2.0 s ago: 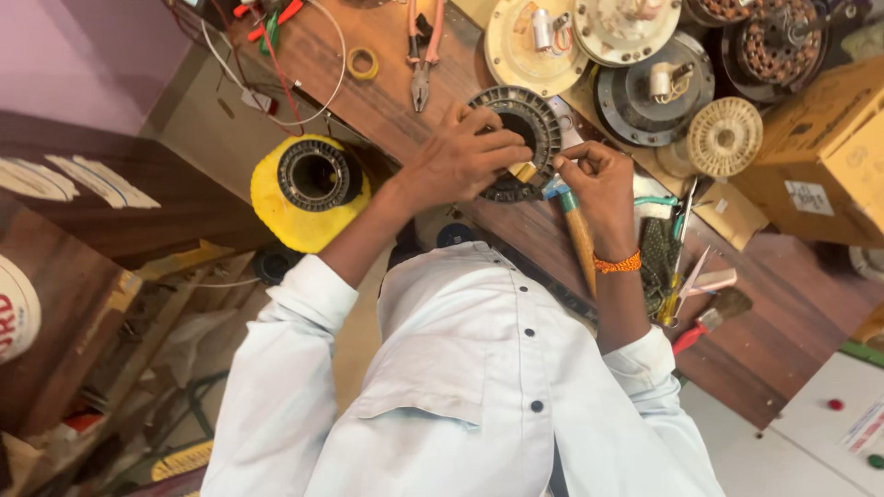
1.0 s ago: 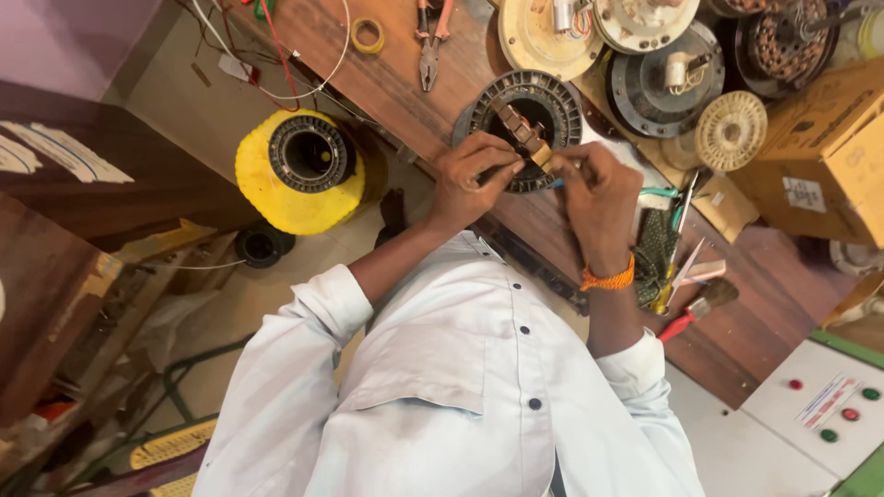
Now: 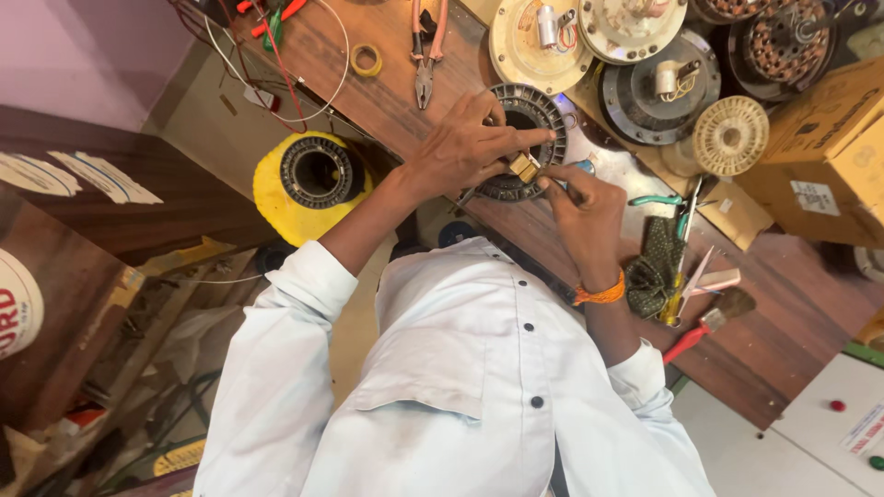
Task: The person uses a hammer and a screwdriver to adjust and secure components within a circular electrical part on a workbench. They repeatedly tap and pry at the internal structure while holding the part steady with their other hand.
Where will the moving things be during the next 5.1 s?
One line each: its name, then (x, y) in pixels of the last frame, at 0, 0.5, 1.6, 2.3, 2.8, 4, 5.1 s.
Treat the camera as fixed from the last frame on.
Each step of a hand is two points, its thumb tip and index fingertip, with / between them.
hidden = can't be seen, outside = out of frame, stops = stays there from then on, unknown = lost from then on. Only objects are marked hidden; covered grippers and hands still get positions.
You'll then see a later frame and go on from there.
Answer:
left hand: (513, 167)/(550, 132) (494, 176)/(534, 156) (501, 172)/(492, 168) (511, 172)/(553, 133) (490, 193)/(512, 184) (515, 170)/(548, 139) (505, 169)/(496, 167)
right hand: (544, 182)/(546, 172) (558, 173)/(555, 175) (542, 154)/(548, 151) (554, 174)/(555, 170) (498, 193)/(498, 196) (555, 171)/(557, 166) (544, 143)/(546, 142)

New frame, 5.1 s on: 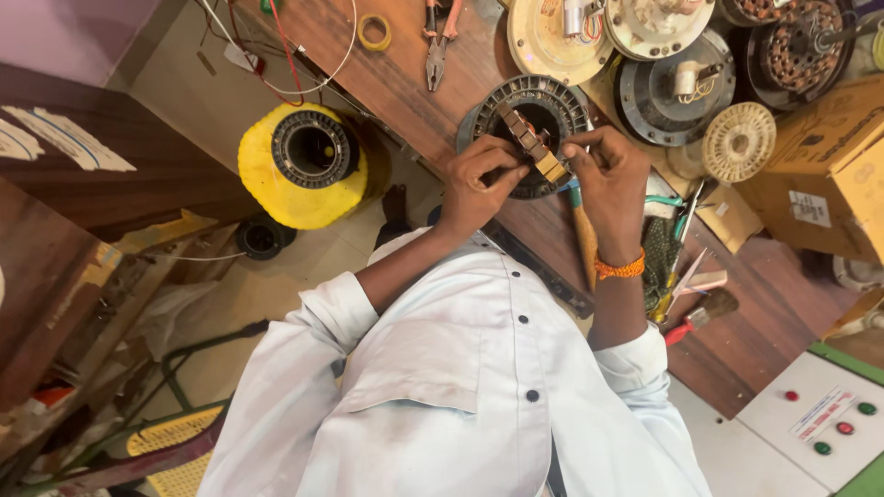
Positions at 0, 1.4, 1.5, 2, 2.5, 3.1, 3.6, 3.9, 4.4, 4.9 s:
copper-wound stator with shaft and yellow tape: (530, 144) (527, 148) (528, 142) (536, 141) (540, 160) (530, 148) (535, 142) (543, 152) (534, 162) (526, 144)
left hand: (523, 169)/(514, 166) (517, 202)/(519, 188) (525, 186)/(523, 178) (527, 160)/(523, 146) (532, 168)/(577, 142) (520, 192)/(519, 177) (527, 163)/(517, 158) (532, 171)/(562, 153) (518, 169)/(556, 147) (521, 179)/(514, 175)
right hand: (566, 144)/(568, 144) (524, 214)/(527, 209) (557, 182)/(560, 178) (564, 133)/(567, 132) (560, 201)/(562, 193) (537, 201)/(536, 196) (556, 124)/(559, 124) (574, 151)/(576, 148) (534, 202)/(534, 196) (555, 185)/(550, 178)

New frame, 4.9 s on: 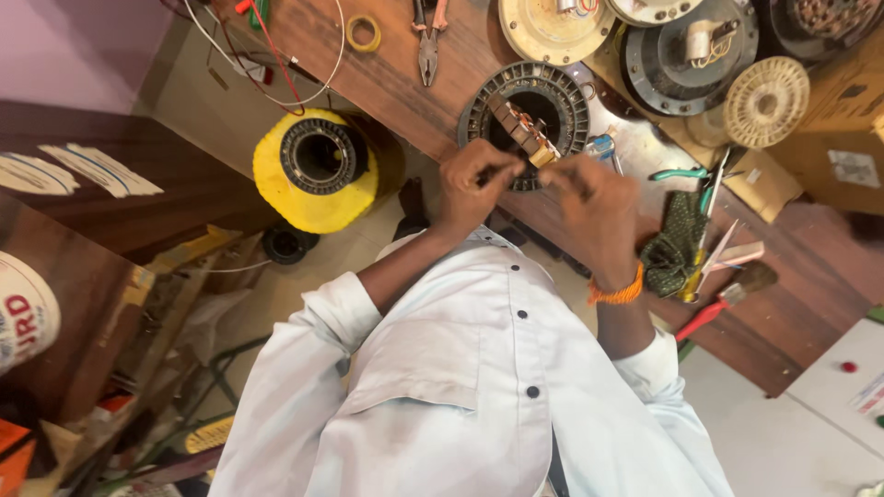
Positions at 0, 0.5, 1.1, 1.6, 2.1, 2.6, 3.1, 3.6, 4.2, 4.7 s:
copper-wound stator with shaft and yellow tape: (524, 133) (535, 128) (541, 149) (534, 155) (527, 130) (534, 130) (537, 150) (523, 137) (527, 130) (531, 125)
left hand: (521, 169)/(514, 166) (530, 153)/(517, 156) (533, 155)/(566, 126) (519, 158)/(550, 144) (523, 165)/(518, 161) (530, 148)/(517, 148) (525, 155)/(568, 131) (506, 188)/(531, 179) (527, 155)/(522, 156) (532, 144)/(511, 135)
right hand: (556, 174)/(550, 168) (550, 102)/(552, 98) (591, 168)/(588, 165) (521, 189)/(518, 180) (560, 143)/(564, 141) (567, 117)/(569, 114) (576, 189)/(579, 181) (518, 199)/(520, 200) (566, 125)/(564, 117) (564, 114)/(561, 109)

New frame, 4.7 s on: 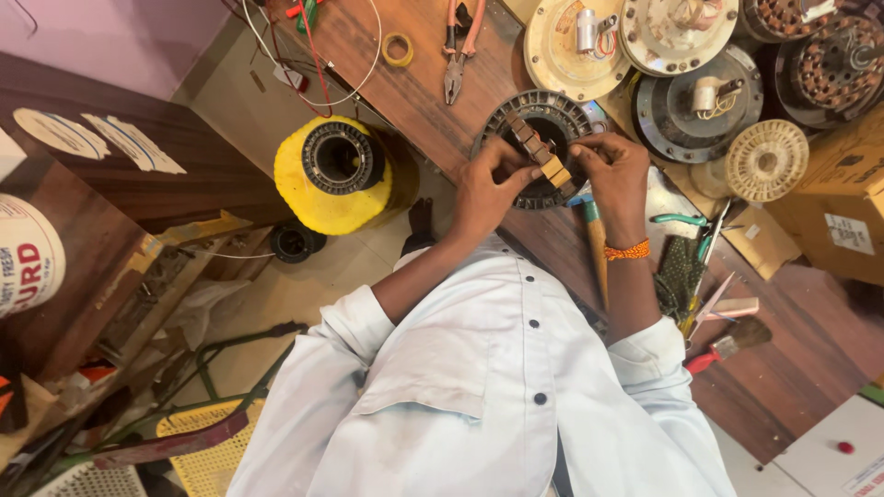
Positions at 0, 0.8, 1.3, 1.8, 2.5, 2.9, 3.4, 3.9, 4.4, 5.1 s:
copper-wound stator with shaft and yellow tape: (539, 150) (537, 173) (531, 161) (538, 156) (544, 172) (536, 168) (538, 159) (540, 160) (542, 177) (537, 176)
left hand: (538, 168)/(519, 158) (524, 182)/(555, 163) (506, 220)/(518, 209) (527, 178)/(516, 179) (532, 175)/(587, 154) (517, 199)/(545, 197) (523, 182)/(515, 183) (527, 180)/(536, 166) (532, 187)/(561, 166) (525, 179)/(552, 165)
right hand: (571, 144)/(569, 140) (567, 227)/(563, 215) (519, 236)/(522, 240) (577, 138)/(578, 132) (578, 227)/(575, 215) (502, 210)/(514, 222) (573, 159)/(577, 158) (575, 163)/(575, 162) (562, 223)/(565, 217) (567, 211)/(568, 206)

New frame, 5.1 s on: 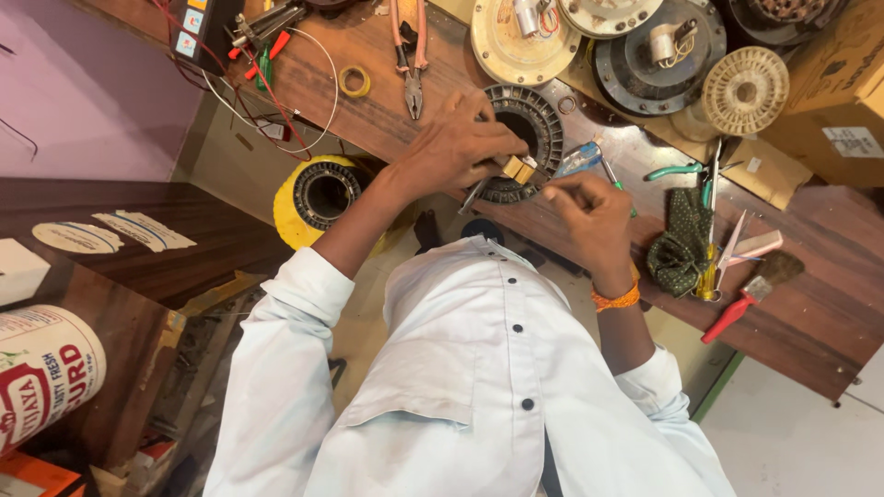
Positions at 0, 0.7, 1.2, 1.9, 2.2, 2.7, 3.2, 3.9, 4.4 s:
copper-wound stator with shaft and yellow tape: (510, 164) (510, 161) (506, 144) (507, 153) (505, 165) (502, 166) (501, 164) (502, 146) (506, 147)
left hand: (499, 170)/(521, 150) (500, 169)/(511, 145) (503, 174)/(497, 175) (502, 165)/(518, 143) (497, 172)/(526, 151) (486, 176)/(520, 153) (491, 172)/(515, 153) (502, 180)/(494, 178) (503, 163)/(489, 151)
right hand: (549, 191)/(550, 186) (486, 214)/(504, 215) (538, 157)/(540, 150) (564, 158)/(563, 157) (551, 204)/(553, 198) (564, 157)/(564, 159) (528, 203)/(528, 195) (529, 173)/(529, 167) (536, 123)/(540, 123)

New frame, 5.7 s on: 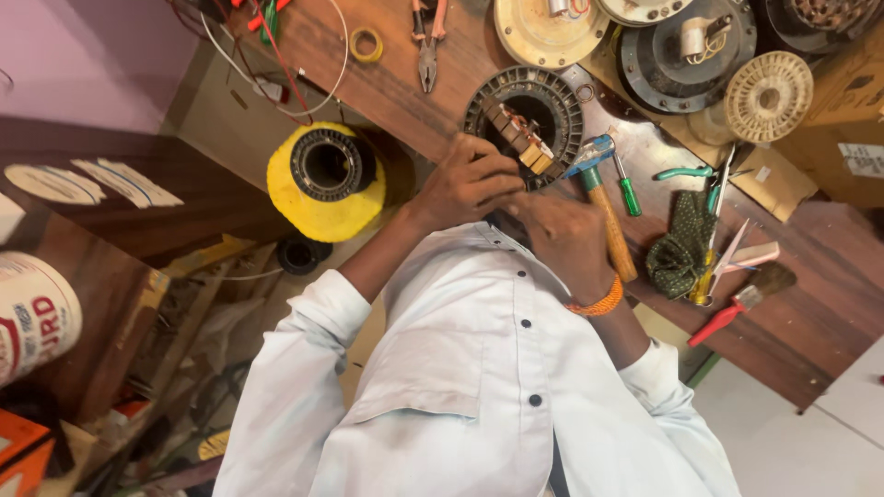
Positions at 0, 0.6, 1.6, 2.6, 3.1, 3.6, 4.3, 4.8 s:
left hand: (509, 195)/(512, 181) (507, 162)/(502, 166) (508, 162)/(536, 141) (507, 188)/(499, 158) (523, 175)/(494, 123) (516, 161)/(533, 142) (506, 157)/(532, 125) (524, 176)/(515, 167)
right hand: (521, 209)/(516, 204) (546, 128)/(547, 125) (559, 191)/(561, 186) (551, 171)/(553, 161) (563, 149)/(568, 145) (569, 141)/(570, 140) (543, 184)/(547, 176) (533, 203)/(529, 204)

